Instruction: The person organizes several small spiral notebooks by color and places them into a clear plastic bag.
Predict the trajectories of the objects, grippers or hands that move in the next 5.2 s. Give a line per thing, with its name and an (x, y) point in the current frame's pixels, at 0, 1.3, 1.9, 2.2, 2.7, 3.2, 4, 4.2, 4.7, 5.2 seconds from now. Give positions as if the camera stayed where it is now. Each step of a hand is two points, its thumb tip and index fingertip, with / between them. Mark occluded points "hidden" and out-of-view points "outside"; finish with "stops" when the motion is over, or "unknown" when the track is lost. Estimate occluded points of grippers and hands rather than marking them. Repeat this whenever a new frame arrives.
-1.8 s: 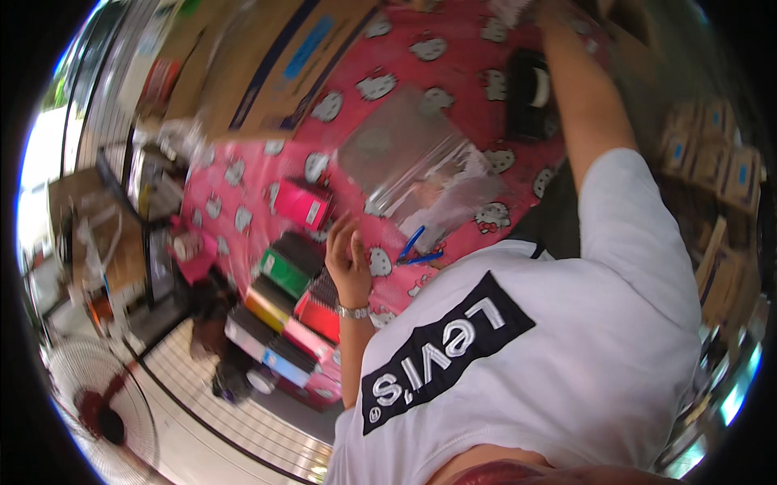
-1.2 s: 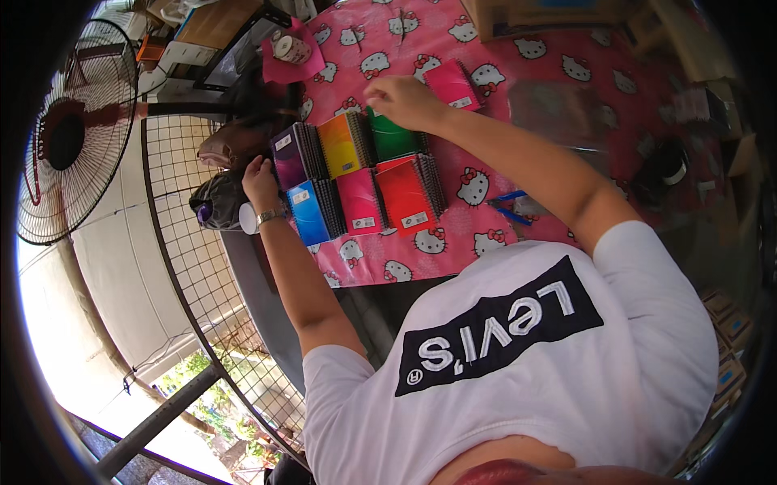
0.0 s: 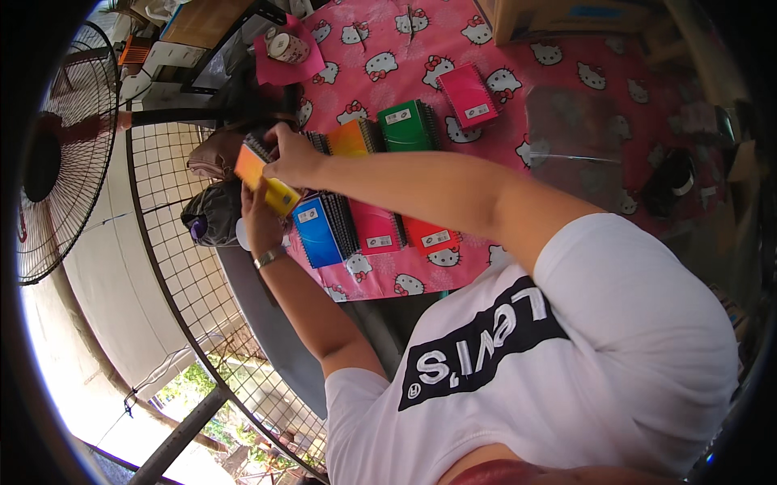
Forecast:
stack of small spiral notebooks: (267, 178) (438, 263) (457, 304) (449, 303) (437, 293) stops
left hand: (265, 180)/(265, 170) (422, 268)/(424, 250) (423, 322)/(441, 277) (432, 316)/(437, 287) (418, 306)/(420, 285) (406, 303)/(414, 282) (427, 314)/(413, 283) (430, 313)/(417, 283) (431, 312)/(416, 282) (429, 311)/(410, 283)
right hand: (269, 172)/(276, 138) (479, 88)/(487, 70) (413, 225)/(400, 206) (427, 156)/(426, 133) (439, 90)/(453, 73) (435, 88)/(446, 79) (435, 278)/(429, 263) (440, 284)/(434, 269) (446, 286)/(439, 276) (439, 178)/(440, 153)

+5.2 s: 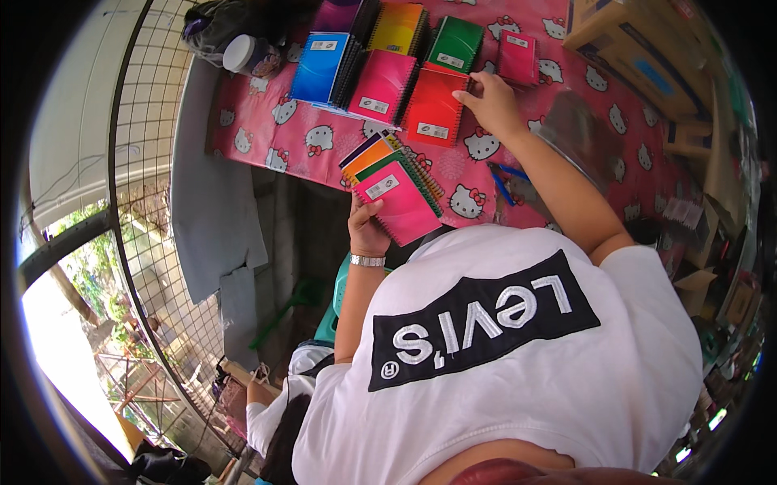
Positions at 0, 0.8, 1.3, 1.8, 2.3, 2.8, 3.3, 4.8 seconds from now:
stack of small spiral notebooks: (393, 190) (392, 191) (391, 203) (366, 190) (354, 180) (358, 188) (419, 166) (405, 181)
red spiral notebook: (436, 107) (439, 107) (375, 153) (362, 204) (377, 215) (385, 221) (443, 221) hidden
pink spiral notebook: (381, 86) (381, 86) (381, 86) (390, 95) (343, 169) (349, 184) (447, 137) hidden
left hand: (381, 205)/(373, 170) (374, 199)/(371, 175) (326, 210)/(363, 176) (353, 206)/(350, 181) (327, 194)/(337, 171) (343, 205)/(350, 182) (405, 179)/(421, 158) (384, 197)/(372, 187)
right hand: (458, 93)/(472, 75) (435, 91)/(420, 57) (396, 159)/(404, 123) (386, 87)/(365, 63) (327, 113)/(333, 91) (343, 84)/(341, 83) (453, 139)/(479, 100) (426, 182)/(435, 168)

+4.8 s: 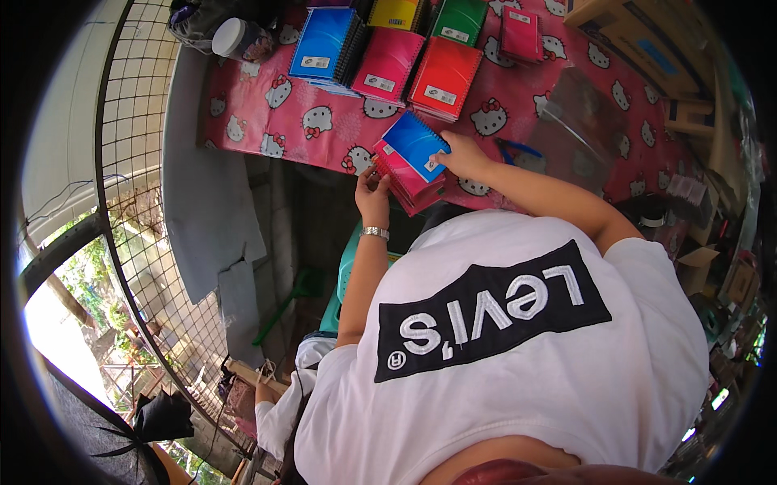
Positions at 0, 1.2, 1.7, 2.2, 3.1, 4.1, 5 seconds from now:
stack of small spiral notebooks: (410, 160) (394, 187) (378, 194) (388, 187) (379, 197) (387, 165) (564, 135)
red spiral notebook: hidden (409, 171) (411, 162) (441, 80) stops
pink spiral notebook: hidden (388, 186) (371, 187) (385, 179) (369, 68) stops
left hand: (388, 178)/(375, 167) (365, 211)/(360, 193) (348, 210)/(346, 193) (358, 205)/(355, 182) (352, 213)/(347, 194) (357, 183)/(373, 175) (549, 149)/(560, 105)
right hand: (432, 160)/(441, 145) (417, 174)/(428, 154) (428, 166)/(428, 156) (410, 145)/(407, 95) (334, 35)/(346, 12) (399, 208)/(378, 196) (553, 147)/(583, 120)

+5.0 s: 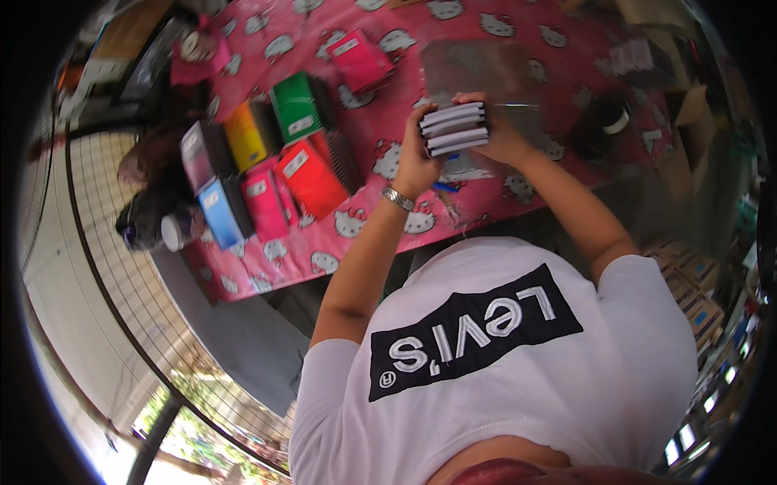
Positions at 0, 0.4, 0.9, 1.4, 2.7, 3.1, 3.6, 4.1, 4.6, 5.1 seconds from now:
stack of small spiral notebooks: (454, 129) (451, 124) (455, 125) (458, 131) (493, 100) stops
clear plastic bag: (492, 97) (492, 97) (492, 97) (492, 97) (484, 146) (476, 148) (473, 148) (471, 150) (463, 144) (483, 118)
blue pen: (438, 161) (438, 161) (438, 161) (438, 161) (438, 161) (426, 162) (420, 167) (415, 168) (430, 165) (435, 168)
left hand: (453, 150)/(429, 104) (450, 147)/(433, 102) (466, 150)/(439, 102) (459, 155)/(441, 116) (453, 101)/(439, 90) (416, 170)/(418, 160) (411, 174)/(413, 163) (407, 175)/(412, 162) (418, 171)/(421, 161) (432, 113)/(431, 109)
right hand: (456, 145)/(462, 98) (456, 145)/(466, 101) (463, 151)/(478, 90) (472, 144)/(482, 94) (464, 172)/(469, 165) (454, 174)/(462, 166) (447, 172)/(456, 167) (450, 167)/(455, 167) (459, 149)/(456, 150) (507, 127)/(511, 121)

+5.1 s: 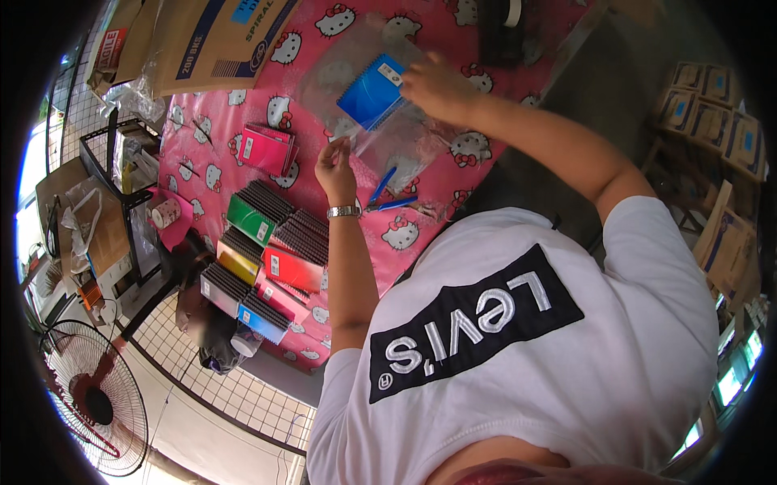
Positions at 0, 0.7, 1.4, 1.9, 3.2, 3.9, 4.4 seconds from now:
clear plastic bag: (388, 112) (399, 96) (387, 88) (385, 89) (362, 98) (386, 94) (395, 88)
left hand: (347, 142)/(345, 138) (433, 128)/(404, 102) (428, 128)/(407, 98) (400, 119)/(406, 95) (331, 116)/(320, 110) (364, 113)/(354, 94) (375, 106)/(374, 103)
right hand: (414, 103)/(414, 94) (377, 62)/(389, 70) (360, 53)/(357, 48) (359, 50)/(352, 46) (385, 99)/(377, 93) (387, 100)/(377, 93) (382, 146)/(374, 109)

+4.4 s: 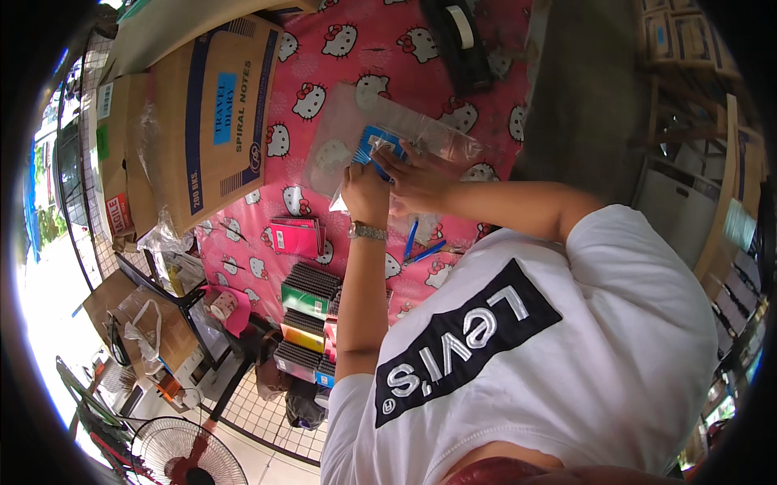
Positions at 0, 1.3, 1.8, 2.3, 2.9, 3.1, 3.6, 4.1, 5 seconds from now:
stack of small spiral notebooks: (380, 152) (375, 165) (377, 165) (387, 193) (389, 197) (389, 198) (389, 180) (389, 182) (375, 204)
clear plastic bag: (386, 153) (376, 167) (378, 167) (388, 188) (388, 194) (388, 194) (391, 175) (390, 177) (376, 198)
left hand: (375, 175)/(374, 172) (386, 190)/(374, 170) (402, 187)/(383, 168) (368, 217)/(362, 189) (387, 213)/(375, 196) (389, 218)/(379, 203) (380, 202)/(368, 195) (379, 199)/(368, 182) (390, 228)/(388, 223)
right hand: (396, 208)/(376, 177) (388, 167)/(393, 157) (377, 144)/(365, 122) (410, 176)/(391, 164) (406, 204)/(393, 190) (405, 209)/(403, 197) (461, 72)/(469, 65) (478, 119)/(476, 119) (387, 221)/(343, 206)

